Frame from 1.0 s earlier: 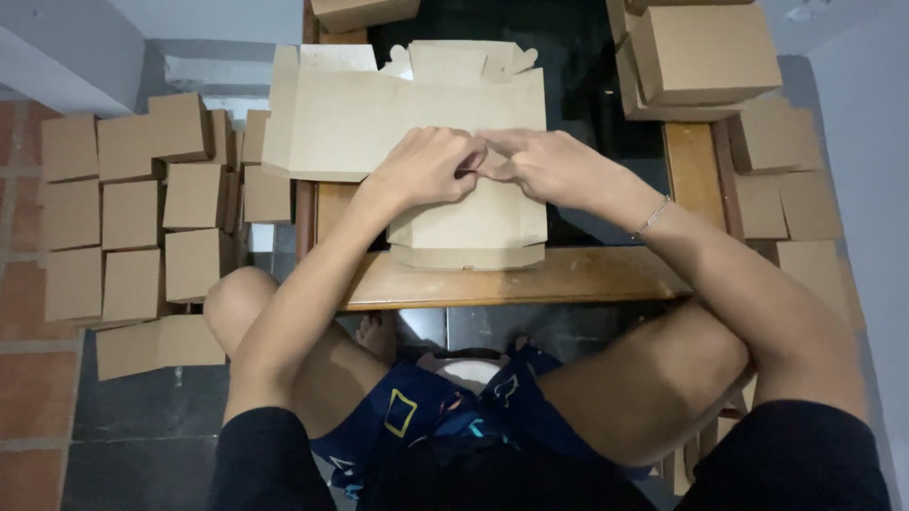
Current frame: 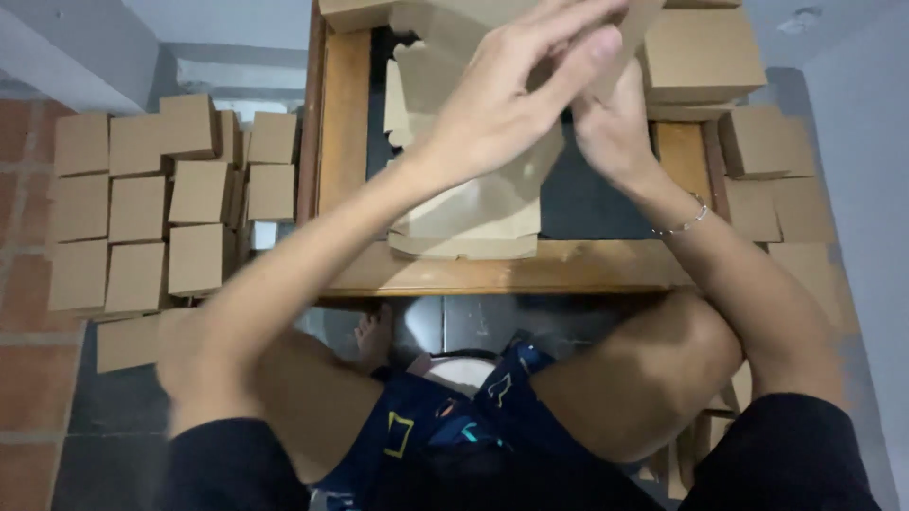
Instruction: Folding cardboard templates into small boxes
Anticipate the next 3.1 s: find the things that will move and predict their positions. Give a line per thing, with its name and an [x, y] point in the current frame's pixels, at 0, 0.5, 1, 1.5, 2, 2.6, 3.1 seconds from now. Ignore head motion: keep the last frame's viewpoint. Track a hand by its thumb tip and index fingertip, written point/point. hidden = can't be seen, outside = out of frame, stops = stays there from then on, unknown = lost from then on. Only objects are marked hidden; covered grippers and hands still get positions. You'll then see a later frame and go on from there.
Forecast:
flat die-cut cardboard box template: [518, 78] [560, 118] [552, 117] [551, 111] [548, 106] [555, 112] [543, 112]
left hand: [604, 48]/outside [451, 211]/[517, 139] [478, 110]/[466, 87] [463, 104]/[454, 93] [458, 128]/[450, 123] [454, 109]/[452, 114] [448, 146]/[450, 112]
right hand: [564, 70]/[555, 46] [583, 53]/outside [491, 112]/[495, 62] [479, 185]/[474, 138] [467, 176]/[473, 142] [450, 162]/[473, 130] [475, 158]/[456, 156]

